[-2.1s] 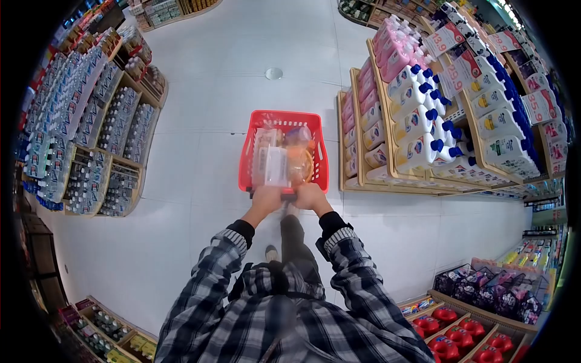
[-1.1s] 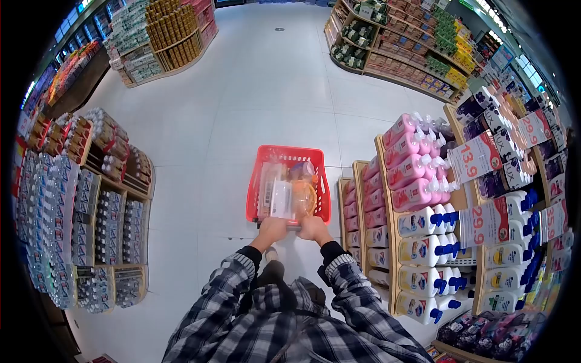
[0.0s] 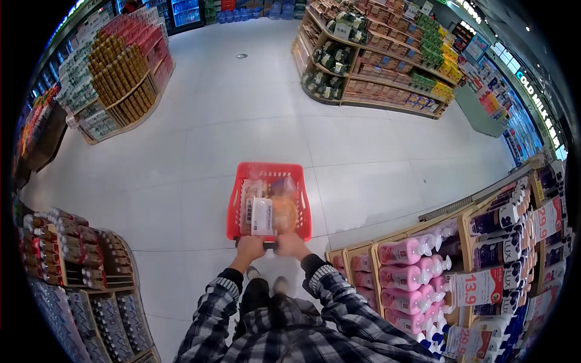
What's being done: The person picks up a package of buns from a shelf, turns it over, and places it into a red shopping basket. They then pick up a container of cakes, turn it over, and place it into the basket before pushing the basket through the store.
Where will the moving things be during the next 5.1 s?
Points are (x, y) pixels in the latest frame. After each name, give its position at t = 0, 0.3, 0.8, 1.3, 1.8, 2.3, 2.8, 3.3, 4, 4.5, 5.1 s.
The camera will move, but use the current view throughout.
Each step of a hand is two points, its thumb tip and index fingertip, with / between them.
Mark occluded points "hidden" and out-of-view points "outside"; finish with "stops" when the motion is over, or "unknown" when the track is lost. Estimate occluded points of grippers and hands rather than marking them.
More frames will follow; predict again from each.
red shopping basket: (270, 201) (260, 159) (254, 110) (255, 76) (253, 57) (252, 43) (252, 32) (249, 25) (248, 16) stops
left hand: (264, 247)/(260, 245) (254, 198)/(252, 197) (249, 140)/(248, 139) (249, 99)/(247, 100) (250, 72)/(247, 73) (249, 54)/(247, 55) (249, 40)/(247, 41) (243, 33)/(241, 33) (243, 21)/(242, 22) (237, 20)/(236, 20) (233, 18)/(233, 18)
right hand: (279, 249)/(279, 245) (268, 202)/(267, 198) (259, 142)/(262, 141) (258, 95)/(261, 96) (255, 71)/(258, 72) (254, 54)/(257, 54) (254, 39)/(256, 41) (248, 31)/(250, 32) (246, 22)/(248, 24) (238, 21)/(240, 24) (231, 17)/(233, 21)

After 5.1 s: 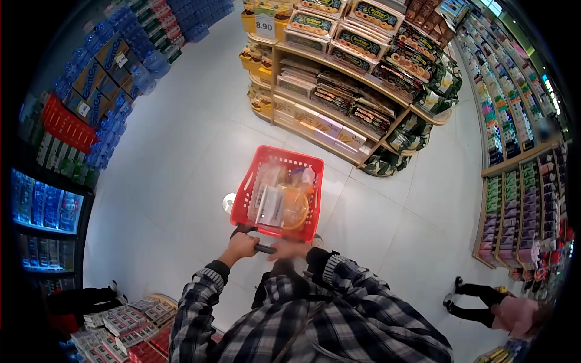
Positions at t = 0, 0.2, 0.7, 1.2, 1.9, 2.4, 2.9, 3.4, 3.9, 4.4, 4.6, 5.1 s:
red shopping basket: (280, 193) (289, 194) (328, 200) (384, 216) (434, 232) (459, 243) (473, 256) (487, 256) (501, 253) (509, 259) (510, 262) (515, 271)
left hand: (256, 249)/(254, 245) (254, 244)/(252, 240) (281, 236)/(280, 232) (335, 230)/(335, 227) (409, 225)/(408, 223) (439, 240)/(438, 238) (459, 249)/(458, 247) (476, 250)/(475, 247) (491, 250)/(491, 248) (504, 255)/(503, 254) (506, 256)/(505, 255) (511, 263)/(510, 263)
right hand: (267, 261)/(273, 254) (263, 257)/(270, 253) (287, 254)/(292, 253) (340, 251)/(341, 251) (401, 234)/(401, 236) (437, 252)/(437, 252) (456, 258)/(456, 259) (473, 258)/(473, 258) (491, 257)/(491, 258) (500, 261)/(499, 262) (504, 262)/(502, 264) (511, 269)/(510, 270)

